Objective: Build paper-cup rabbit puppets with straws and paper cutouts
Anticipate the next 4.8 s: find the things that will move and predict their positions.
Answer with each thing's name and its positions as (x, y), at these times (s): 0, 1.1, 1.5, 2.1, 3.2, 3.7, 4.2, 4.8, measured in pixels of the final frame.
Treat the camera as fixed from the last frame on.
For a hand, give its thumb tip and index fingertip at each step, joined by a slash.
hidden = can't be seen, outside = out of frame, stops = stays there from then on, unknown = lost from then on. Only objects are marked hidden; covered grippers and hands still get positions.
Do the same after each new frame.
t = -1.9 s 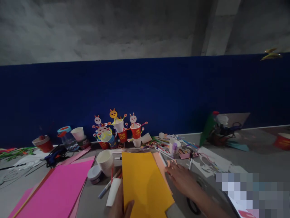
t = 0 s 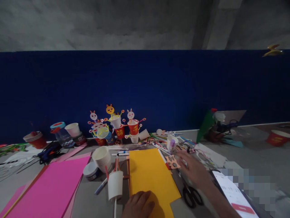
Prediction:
small white paper cup: (172, 142) (170, 186) (164, 200) (166, 209) (168, 209) (169, 211) stops
black pen: (188, 151) (188, 151) (188, 151) (188, 151) (187, 156) (197, 146) (191, 166) (174, 182)
black pen cap: (188, 150) (188, 150) (188, 150) (188, 150) (189, 150) (194, 140) (186, 160) (164, 177)
left hand: (151, 215)/(153, 204) (151, 205)/(157, 189) (158, 217)/(160, 184) outside/(164, 192) outside/(166, 193) outside/(166, 193) outside/(164, 191) (155, 197)/(158, 175)
right hand: (179, 159)/(174, 154) (177, 192)/(173, 195) (174, 213)/(165, 210) (181, 209)/(168, 194) (186, 151)/(187, 148) (190, 145)/(190, 144) (186, 163)/(187, 171) (172, 183)/(175, 192)

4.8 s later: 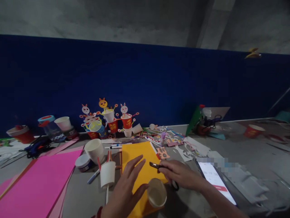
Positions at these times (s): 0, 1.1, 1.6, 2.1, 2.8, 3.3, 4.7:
small white paper cup: (157, 193) (157, 193) (163, 189) (161, 191) stops
black pen: (160, 167) (175, 164) (167, 175) (170, 170) (191, 210) outside (182, 178)
black pen cap: (153, 165) (145, 156) stops
left hand: (144, 182)/(147, 163) (146, 155)/(144, 152) (145, 199)/(156, 184) (161, 205)/(161, 184) (160, 203)/(159, 181) (161, 206)/(160, 183) (161, 205)/(162, 185)
right hand: (160, 169)/(162, 177) (177, 164)/(172, 159) (163, 186)/(161, 172) (172, 173)/(167, 164) (176, 205)/(178, 208) (168, 214)/outside (170, 181)/(172, 186)

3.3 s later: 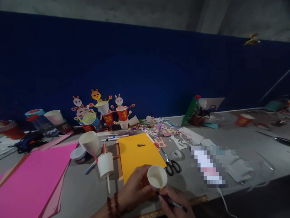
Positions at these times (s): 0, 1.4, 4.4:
black pen: (173, 202) (175, 165) (170, 158)
left hand: (156, 190)/(155, 170) (156, 189)/(157, 172) (160, 191)/(159, 177)
right hand: (162, 196)/(162, 201) (164, 168)/(166, 172) (161, 161)/(165, 163)

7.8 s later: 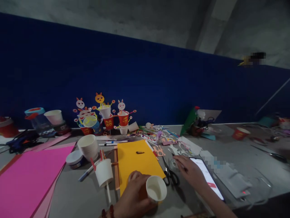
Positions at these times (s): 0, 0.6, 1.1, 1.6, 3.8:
small white paper cup: (156, 190) (152, 184) (150, 181) (152, 177) (149, 166)
black pen: (179, 161) (165, 153) stops
left hand: (157, 202)/(156, 186) (151, 193)/(150, 175) (148, 190)/(146, 172) (148, 188)/(146, 169) (131, 163)/(137, 163)
right hand: (176, 162)/(172, 159) (165, 154)/(162, 151) (166, 152)/(162, 148) (154, 185)/(151, 165) (149, 173)/(150, 159)

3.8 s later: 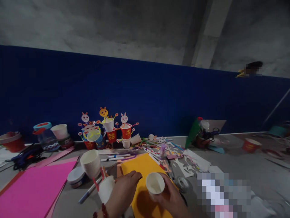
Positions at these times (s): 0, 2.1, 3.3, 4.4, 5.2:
small white paper cup: (155, 185) (170, 142) stops
black pen: (171, 169) (174, 156) (158, 199) hidden hidden
black pen cap: hidden (147, 190) (150, 198) hidden hidden
left hand: (135, 181)/(142, 180) (145, 190)/(146, 190) (146, 193)/(145, 206) (154, 212)/(158, 211) outside/(151, 204)
right hand: (155, 193)/(155, 176) (175, 160)/(177, 163) (161, 200)/(168, 203) (142, 153)/(140, 152) (181, 202)/(183, 205)

